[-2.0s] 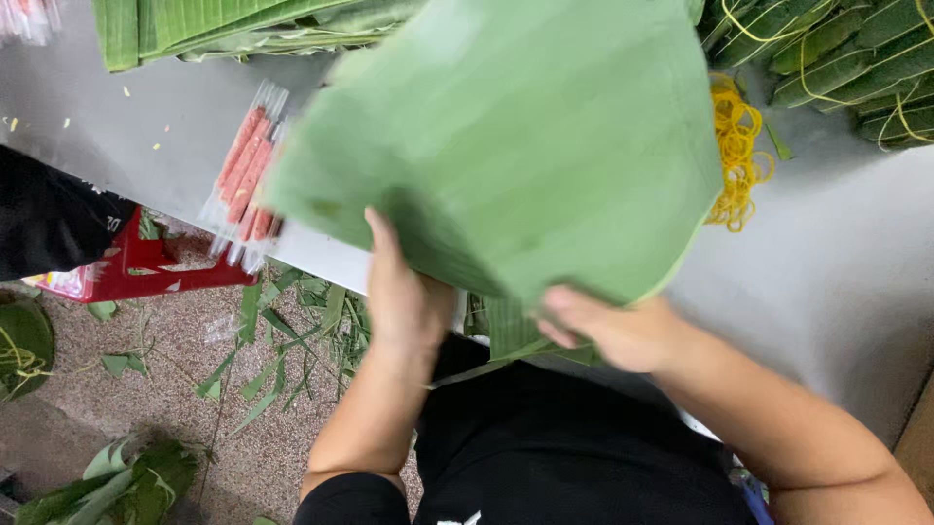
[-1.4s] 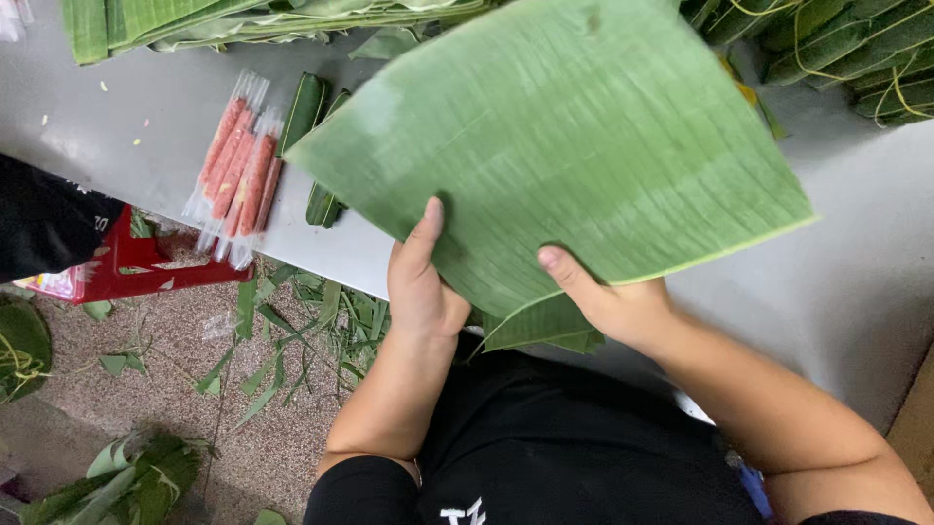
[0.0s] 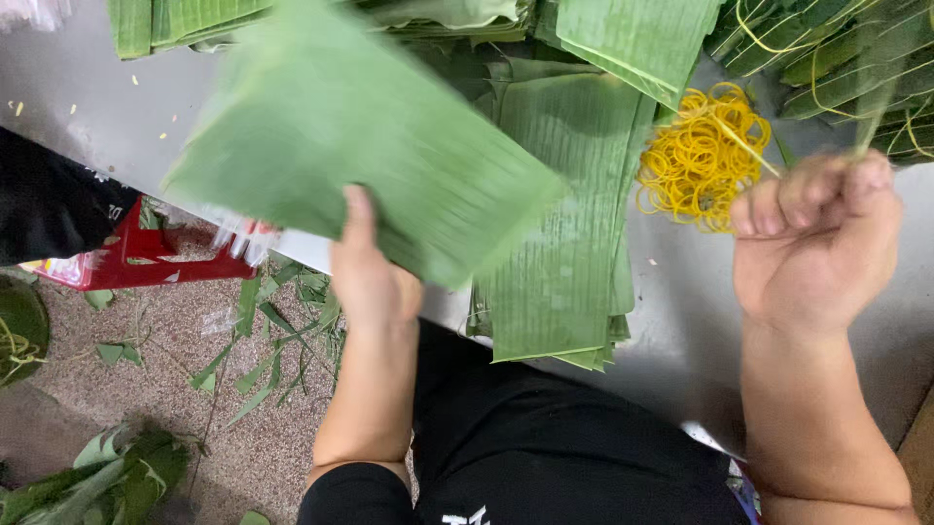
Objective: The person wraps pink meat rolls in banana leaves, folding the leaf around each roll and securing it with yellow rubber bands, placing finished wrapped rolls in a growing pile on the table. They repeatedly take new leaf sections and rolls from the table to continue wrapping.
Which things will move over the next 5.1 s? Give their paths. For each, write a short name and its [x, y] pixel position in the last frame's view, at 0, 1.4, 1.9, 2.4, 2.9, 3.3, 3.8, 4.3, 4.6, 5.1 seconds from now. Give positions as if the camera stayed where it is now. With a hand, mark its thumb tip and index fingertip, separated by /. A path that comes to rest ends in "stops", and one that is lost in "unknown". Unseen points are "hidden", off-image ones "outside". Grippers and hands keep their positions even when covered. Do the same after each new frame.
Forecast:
pale banana leaf wrapper: [358, 146] [558, 218] stops
large glossy banana leaf: hidden hidden hidden [606, 78] [547, 127] [501, 128] [419, 79] [339, 31] [339, 44] [339, 44]
narrow banana leaf strip: hidden hidden hidden hidden hidden hidden [325, 198] [378, 222] [539, 246] [580, 352]
left hand: [365, 191]/[371, 161] [436, 257]/[444, 241] [356, 206]/[424, 187] [486, 152]/[500, 136] [488, 220]/[507, 186] [451, 221]/[473, 189] [392, 220]/[393, 180] [449, 248]/[460, 223] [523, 250]/[551, 235] [590, 342]/[605, 333]

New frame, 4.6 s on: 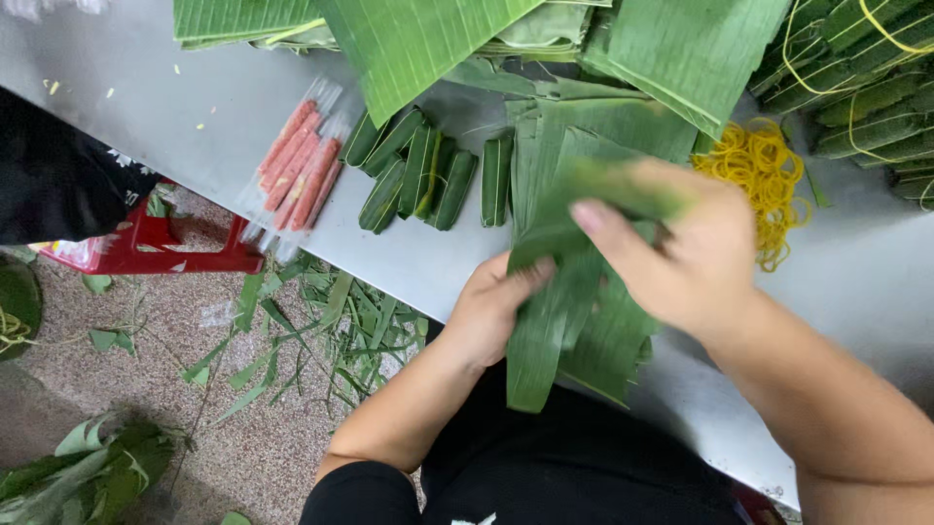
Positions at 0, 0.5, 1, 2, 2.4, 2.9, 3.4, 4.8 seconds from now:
pale banana leaf wrapper: [610, 328] [610, 328] [610, 328] [610, 328] [610, 328] [610, 328] [610, 328] [591, 209]
narrow banana leaf strip: [562, 262] [594, 371] [781, 212] [582, 253] [584, 256] [580, 248] [580, 247] [582, 262]
pink meat roll in plastic: [312, 185] [312, 185] [312, 185] [358, 217] [570, 305] [582, 291] hidden hidden
left hand: [545, 266]/[572, 253] [609, 362]/[622, 353] [570, 382]/[583, 349] [393, 237]/[365, 207] [526, 290]/[549, 298] [565, 322]/[560, 287] [571, 309]/[575, 281] [575, 277]/[573, 249]
right hand: [557, 246]/[556, 189] [597, 341]/[625, 321] [786, 220]/[798, 194] [563, 341]/[563, 293] [621, 314]/[627, 336] [593, 326]/[605, 295] [601, 310]/[605, 282] [599, 313]/[602, 274]

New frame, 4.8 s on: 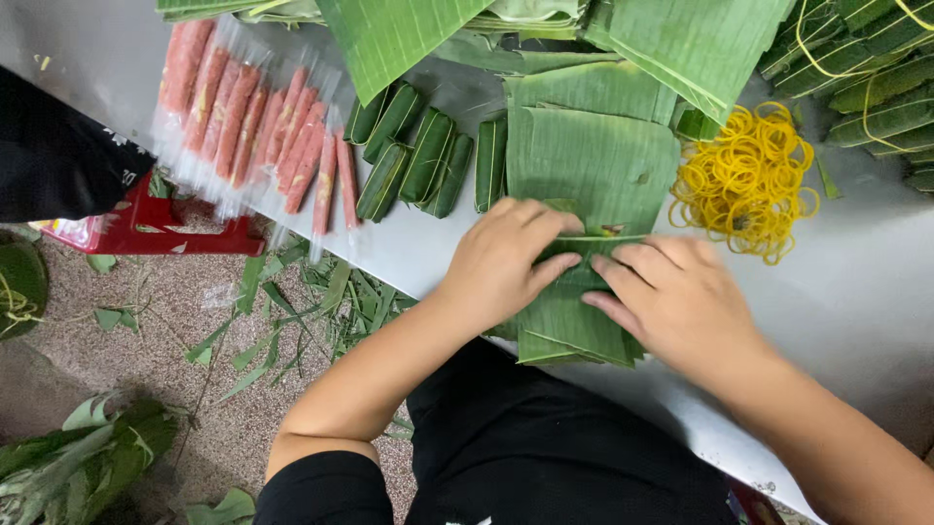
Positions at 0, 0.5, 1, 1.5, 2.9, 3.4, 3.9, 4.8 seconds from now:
pale banana leaf wrapper: [591, 197] [587, 194] [585, 181] [560, 269] [593, 348] [598, 335] [612, 332] [591, 324]
left hand: [573, 266]/[572, 237] [579, 250]/[574, 226] [571, 219]/[572, 157] [582, 321]/[586, 262] [570, 343]/[606, 300] [574, 392]/[580, 261] [596, 369]/[606, 272] [576, 399]/[604, 255]
right hand: [597, 303]/[601, 263] [599, 267]/[597, 235] [598, 215]/[602, 171] [609, 277]/[589, 227] [589, 344]/[583, 330] [621, 299]/[612, 256] [629, 289]/[610, 278] [648, 300]/[637, 301]

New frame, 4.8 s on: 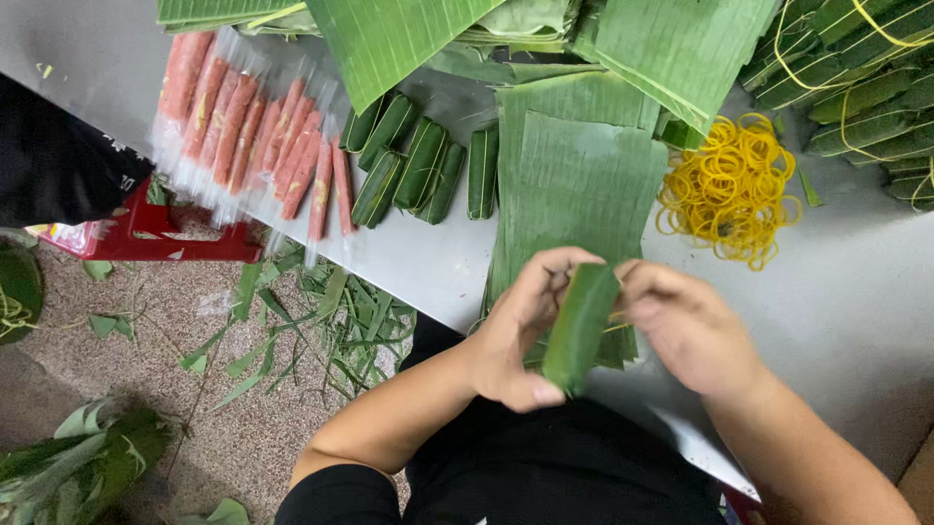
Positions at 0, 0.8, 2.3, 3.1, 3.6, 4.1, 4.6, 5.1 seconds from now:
pale banana leaf wrapper: [579, 328] [503, 236] [457, 181] [463, 185] stops
large glossy banana leaf: [391, 39] [391, 39] [391, 39] [607, 72] [476, 102] [586, 1] outside outside
torn banana leaf strip: hidden hidden hidden [271, 185] [382, 198] [132, 241] [550, 299] [567, 351]
yellow rubber band: [616, 314] [523, 288] hidden [463, 185] stops
left hand: [567, 404]/[595, 261] [514, 266]/[524, 195] [465, 245]/[459, 169] [274, 153]/[287, 122] [448, 158]/[464, 132] [170, 245]/[160, 203] [508, 219]/[552, 218] [586, 341]/[593, 332]
right hand: [638, 306]/[628, 307] [564, 376]/[589, 354] [510, 104]/[485, 108] [627, 70]/[588, 71] [584, 142]/[574, 141] outside [543, 304]/[532, 224] [574, 309]/[618, 308]

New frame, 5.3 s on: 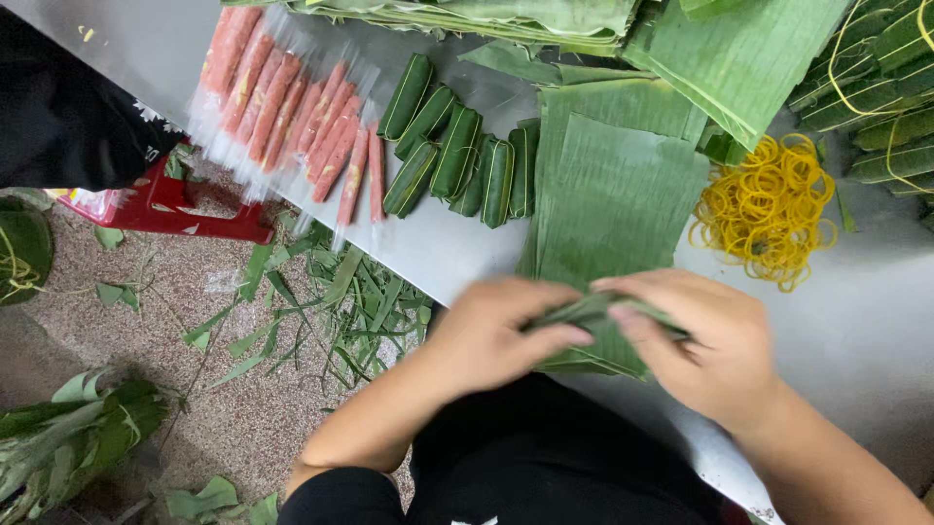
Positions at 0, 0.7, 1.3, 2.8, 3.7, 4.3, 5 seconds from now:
pink meat roll in plastic: [352, 175] [347, 156] [582, 292] hidden hidden hidden hidden
torn banana leaf strip: [598, 311] [596, 244] [601, 258] [589, 278] [596, 261] hidden hidden
pale banana leaf wrapper: [616, 219] [616, 219] [616, 219] [616, 219] [611, 217] [607, 204] [609, 154]
left hand: [560, 313]/[555, 297] [373, 199]/[344, 162] [540, 276]/[529, 282] [564, 362]/[581, 341] [581, 282]/[584, 257] [585, 245]/[586, 213] [588, 179]/[603, 117]
right hand: [623, 317]/[625, 291] [552, 337]/[558, 284] [627, 305]/[622, 325] [604, 316]/[594, 281] [604, 289]/[609, 259] [606, 243]/[610, 218] [610, 187]/[629, 139]

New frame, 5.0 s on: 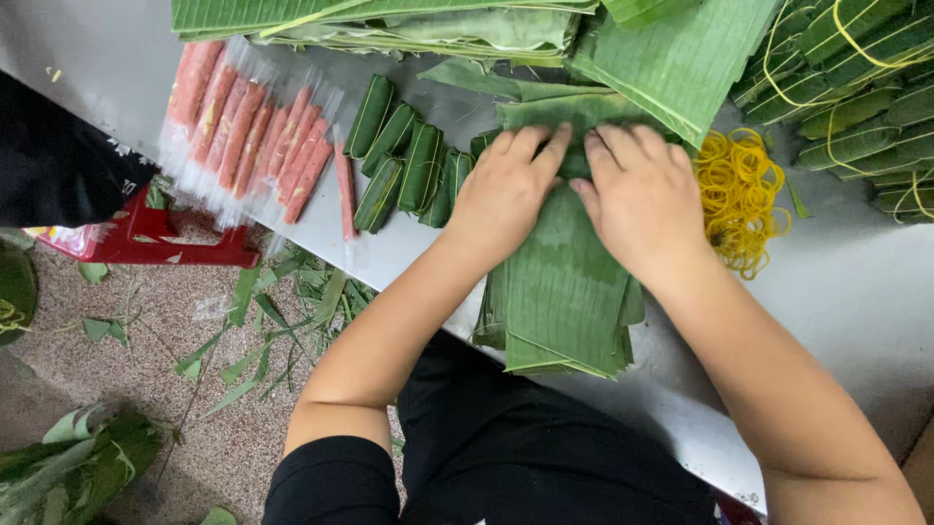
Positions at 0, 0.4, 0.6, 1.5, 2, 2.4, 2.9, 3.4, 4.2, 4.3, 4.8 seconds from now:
pale banana leaf wrapper: [575, 157] [562, 246] [555, 287] [585, 370] [563, 311] [585, 346] [574, 331] [571, 316] [568, 304] [546, 281] [463, 225]
yellow rubber band: hidden hidden hidden hidden hidden hidden hidden hidden [583, 290] [549, 285] [522, 295]
left hand: [559, 182]/[567, 122] [551, 257]/[561, 218] [542, 293]/[553, 261] [569, 373]/[606, 300] [569, 381]/[575, 285] [559, 387]/[594, 294] [579, 387]/[561, 270] [577, 381]/[565, 251] [569, 362]/[560, 249] [561, 342]/[531, 218] [480, 265]/[499, 197]
right hand: [580, 188]/[593, 141] [585, 252]/[578, 189] [566, 351]/[557, 278] [580, 376]/[570, 354] [612, 323]/[614, 259] [609, 314]/[588, 303] [668, 222]/[673, 218] [685, 209]/[692, 208] [617, 331]/[601, 327] [587, 381]/[586, 375] [586, 404]/[574, 369]

